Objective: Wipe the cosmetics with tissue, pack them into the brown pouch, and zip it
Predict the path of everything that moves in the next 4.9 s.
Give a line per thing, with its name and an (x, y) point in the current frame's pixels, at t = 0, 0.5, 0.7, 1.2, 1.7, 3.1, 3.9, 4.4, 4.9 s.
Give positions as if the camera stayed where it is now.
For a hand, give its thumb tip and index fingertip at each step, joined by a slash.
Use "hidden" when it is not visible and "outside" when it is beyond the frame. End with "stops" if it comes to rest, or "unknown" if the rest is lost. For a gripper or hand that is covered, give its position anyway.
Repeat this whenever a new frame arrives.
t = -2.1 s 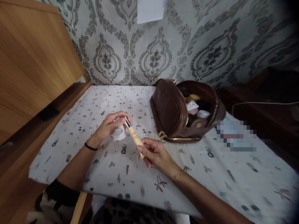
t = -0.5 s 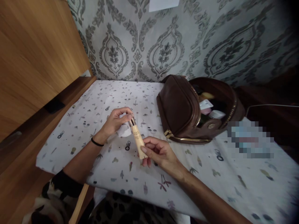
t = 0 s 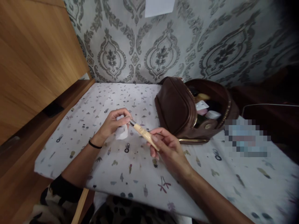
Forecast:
beige cosmetic tube with metallic cap: (144, 134) (156, 131) (159, 133) (159, 133) (160, 133) (159, 135) stops
white tissue: (122, 132) (125, 153) (131, 160) (131, 159) (131, 159) (137, 169) (139, 170) stops
left hand: (132, 117)/(130, 121) (144, 151)/(140, 140) (149, 158)/(145, 145) (150, 157)/(146, 144) (150, 158)/(146, 145) (158, 169)/(154, 153) (160, 171)/(154, 154) stops
right hand: (151, 135)/(150, 135) (168, 126)/(160, 126) (169, 126)/(161, 126) (170, 126)/(162, 126) (170, 126)/(161, 125) (169, 128)/(162, 129) stops

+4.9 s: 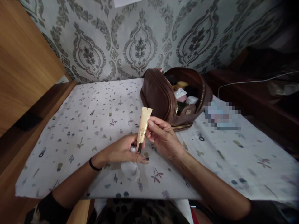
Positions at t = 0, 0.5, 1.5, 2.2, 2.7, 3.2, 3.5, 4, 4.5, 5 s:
beige cosmetic tube with metallic cap: (143, 130) (143, 128) (146, 129) (138, 121) (132, 124) (207, 82) (187, 85) (183, 85) (185, 86) (186, 90)
white tissue: (130, 168) (130, 166) (127, 168) (114, 136) (111, 132) (126, 138) (127, 138) (127, 139) (127, 143) (116, 121)
left hand: (150, 164)/(143, 149) (151, 161)/(142, 148) (148, 153)/(145, 156) (121, 116)/(117, 122) (116, 113)/(112, 115) (130, 120)/(129, 126) (131, 122)/(130, 129) (133, 126)/(132, 132) (134, 125)/(133, 133) (110, 107)/(115, 113)
right hand: (148, 121)/(144, 122) (148, 122)/(146, 122) (151, 120)/(149, 123) (156, 114)/(149, 129) (157, 131)/(148, 135) (236, 89)/(218, 92) (201, 91)/(193, 98) (196, 93)/(190, 98) (204, 98)/(188, 97) (201, 102)/(190, 99)

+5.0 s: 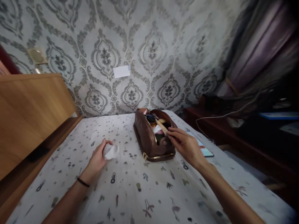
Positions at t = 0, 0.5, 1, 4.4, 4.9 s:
white tissue: (111, 151) (102, 146) (105, 147) hidden hidden
left hand: (108, 139)/(111, 144) (100, 147)/(100, 142) (99, 146)/(99, 148) (151, 116)/(149, 117) (144, 106)/(144, 107)
right hand: (170, 136)/(164, 134) (172, 149)/(165, 144) (189, 144)/(185, 143) (163, 111)/(156, 111) (163, 112)/(156, 110)

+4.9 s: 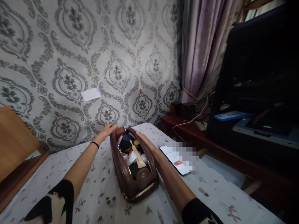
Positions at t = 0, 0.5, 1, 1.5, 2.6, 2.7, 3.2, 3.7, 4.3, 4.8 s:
left hand: (118, 126)/(119, 127) (120, 126)/(121, 127) (116, 121)/(117, 121) (120, 121)/(118, 118) (123, 129)/(126, 126) (123, 131)/(126, 128) (123, 138)/(128, 134) (144, 176)/(145, 159) (145, 178)/(143, 157) (142, 174)/(142, 158)
right hand: (136, 131)/(130, 129) (136, 132)/(130, 129) (135, 131)/(130, 129) (135, 132)/(131, 129) (128, 139)/(126, 126) (129, 139)/(126, 126) (132, 144)/(128, 132) (133, 142)/(128, 134) (138, 142)/(133, 137) (141, 154)/(138, 144)

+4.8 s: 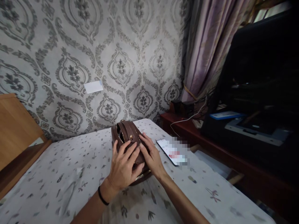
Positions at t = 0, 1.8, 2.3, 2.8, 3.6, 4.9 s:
left hand: (141, 161)/(142, 147) (119, 121)/(117, 121) (120, 120)/(118, 119) (126, 119)/(125, 119) (125, 116)/(124, 116) (118, 119)/(117, 118)
right hand: (140, 144)/(138, 135) (143, 148)/(138, 139) (143, 148)/(137, 139) (134, 156)/(139, 141) (135, 160)/(135, 144) (134, 160)/(134, 145)

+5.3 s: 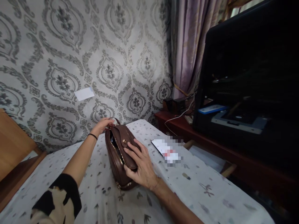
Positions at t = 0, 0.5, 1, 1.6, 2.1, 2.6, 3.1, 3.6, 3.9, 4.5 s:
left hand: (116, 121)/(114, 122) (122, 120)/(121, 121) (121, 119)/(120, 120) (123, 128)/(121, 126) (114, 127)/(111, 128) (111, 125)/(109, 129) (119, 123)/(116, 124) (122, 120)/(120, 123) (124, 121)/(122, 124) (112, 123)/(109, 128)
right hand: (127, 164)/(124, 149) (127, 165)/(123, 151) (127, 166)/(123, 152) (123, 168)/(124, 149) (126, 166)/(123, 150) stops

